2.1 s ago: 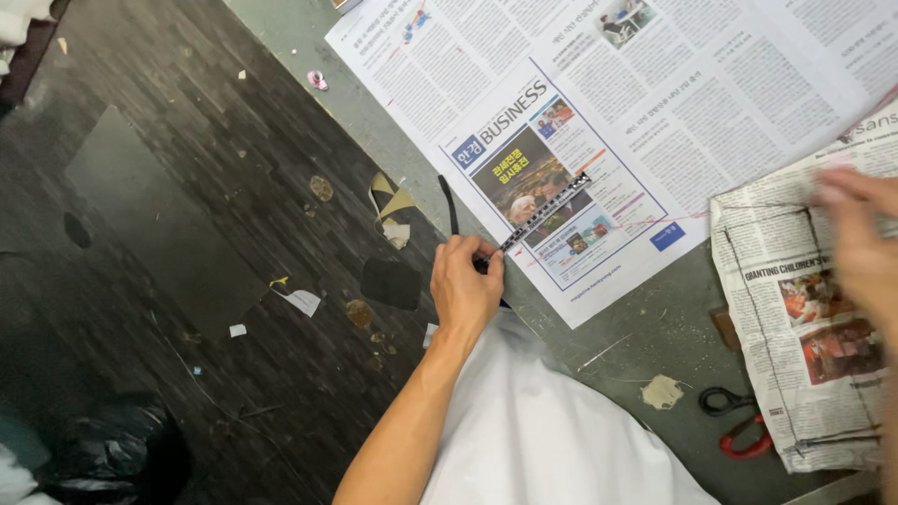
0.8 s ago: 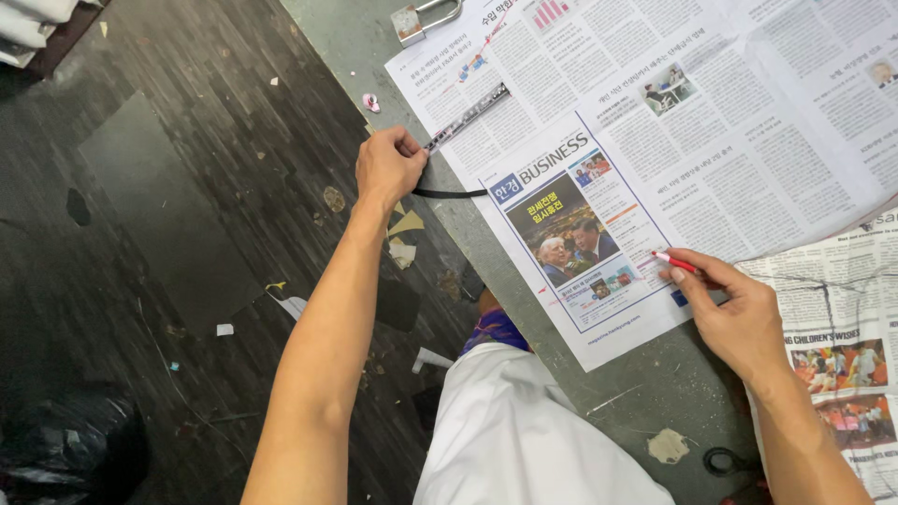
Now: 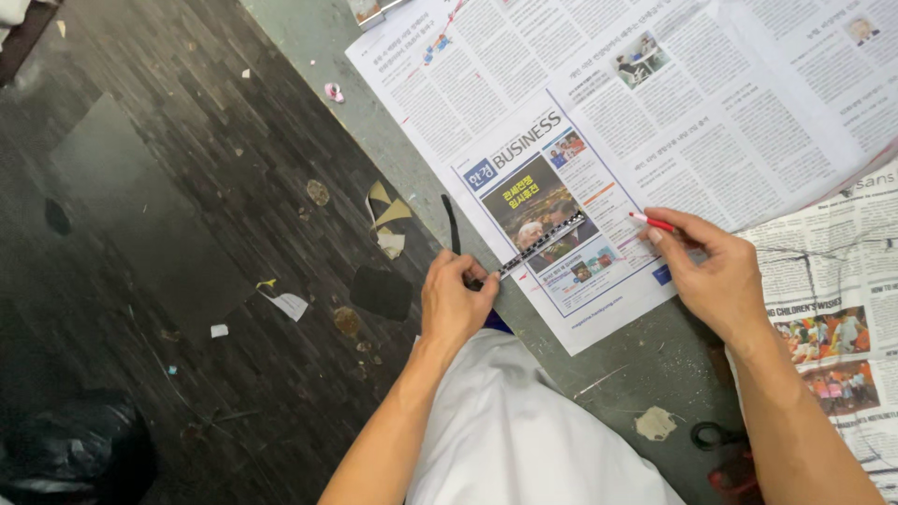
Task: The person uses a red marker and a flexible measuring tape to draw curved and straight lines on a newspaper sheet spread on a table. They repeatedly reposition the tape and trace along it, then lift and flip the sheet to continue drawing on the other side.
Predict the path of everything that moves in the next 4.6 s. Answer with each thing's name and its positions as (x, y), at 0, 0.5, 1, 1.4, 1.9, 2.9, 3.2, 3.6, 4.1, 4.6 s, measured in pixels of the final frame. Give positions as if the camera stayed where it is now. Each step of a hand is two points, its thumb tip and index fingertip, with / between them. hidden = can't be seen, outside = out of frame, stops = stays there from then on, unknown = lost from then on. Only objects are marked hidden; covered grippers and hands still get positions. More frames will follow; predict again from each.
black measuring tape: (480, 282) (492, 281) (492, 281) (491, 283) (487, 282) (487, 285) (486, 285) (486, 285) (488, 286) (500, 296)
red marker: (655, 222) (623, 211) (612, 216) (628, 220) (618, 229) (619, 232) (619, 232) (616, 229) (618, 230) (833, 310)
rounded newspaper pattern with black lines: (835, 323) (835, 323) (835, 323) (835, 323) (835, 323) (835, 323) (835, 323) (835, 323) (835, 323) outside
left hand: (496, 278)/(481, 282) (508, 276)/(491, 280) (509, 277)/(491, 279) (507, 278)/(489, 280) (506, 274)/(489, 279) (505, 278)/(488, 282) (505, 277)/(488, 283) (505, 278)/(488, 284) (505, 278)/(488, 283) (521, 287)/(502, 294)
right hand: (653, 235)/(653, 212) (616, 229)/(616, 199) (605, 238)/(605, 203) (619, 229)/(619, 209) (612, 229)/(609, 215) (609, 232)/(605, 221) (612, 233)/(606, 221) (611, 232)/(607, 221) (607, 230)/(606, 225) (749, 352)/(815, 301)

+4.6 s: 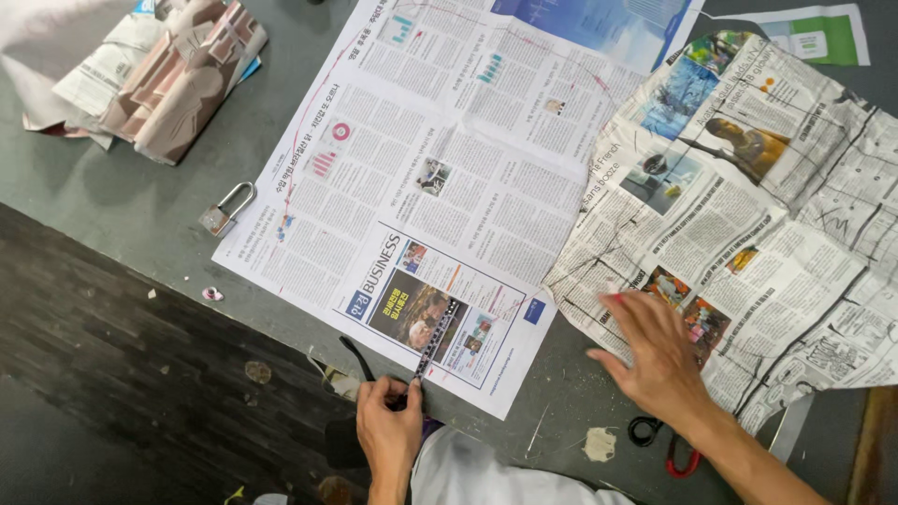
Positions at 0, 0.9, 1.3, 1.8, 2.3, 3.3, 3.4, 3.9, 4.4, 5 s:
black measuring tape: (400, 400) (395, 405) (355, 380) (380, 389) (426, 322) (425, 311) (401, 297) (361, 289) (362, 285) (369, 275)
red marker: (615, 299) (631, 234) (418, 258) (522, 273) (494, 271) (546, 227) (565, 196) (569, 196) (596, 195) (592, 196)
rounded newspaper pattern with black lines: (751, 231) (848, 197) (628, 238) (643, 279) (585, 260) (555, 262) stops
left hand: (415, 383)/(402, 397) (415, 385)/(405, 396) (362, 376)/(355, 388) (400, 365)/(397, 373) (438, 309)/(436, 321) (444, 306)/(434, 304) (420, 291)/(411, 290) (376, 284)/(373, 279) (378, 282)/(375, 277) (382, 275)/(377, 270)
right hand: (589, 354)/(601, 298) (617, 263)/(618, 240) (414, 281)/(403, 238) (510, 317)/(510, 275) (492, 313)/(484, 273) (540, 248)/(533, 239) (560, 219)/(553, 209) (556, 246)/(555, 204) (580, 249)/(577, 202) (576, 250)/(575, 205)

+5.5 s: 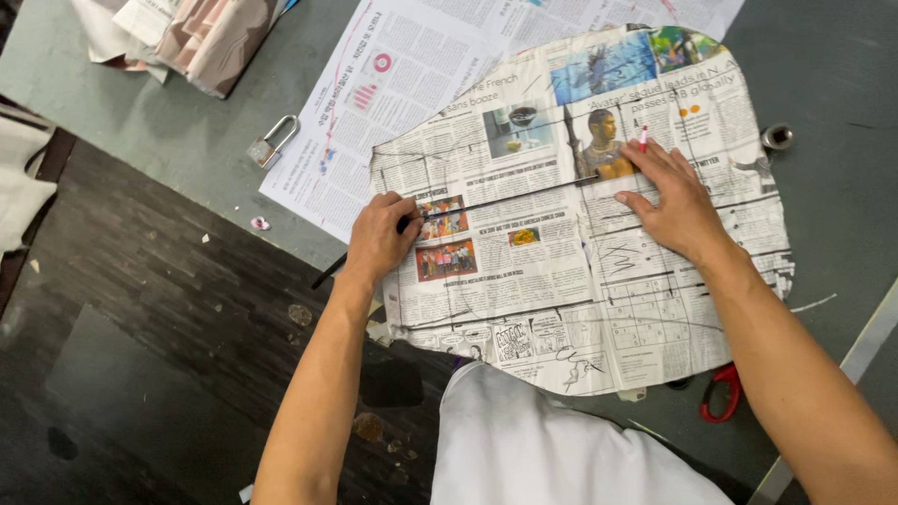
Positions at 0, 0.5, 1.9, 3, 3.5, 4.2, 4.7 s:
black measuring tape: (406, 223) (411, 223) (408, 222) (390, 238) (309, 192) (306, 166) (301, 164)
red marker: (643, 140) (809, 166) (813, 217) hidden hidden hidden (405, 41)
rounded newspaper pattern with black lines: (584, 215) (585, 210) (588, 210) (606, 227) (645, 247) (521, 183) (521, 183)
left hand: (417, 222)/(413, 216) (423, 222)/(419, 217) (420, 222)/(416, 219) (406, 233)/(398, 231) (321, 185)/(313, 189) (315, 159)/(308, 164) (312, 155)/(303, 160)
right hand: (616, 199)/(620, 148) (762, 204)/(780, 183) (768, 223)/(790, 211) (781, 224)/(786, 211) (685, 140)/(689, 127) (531, 69)/(530, 59) (412, 52)/(404, 43)

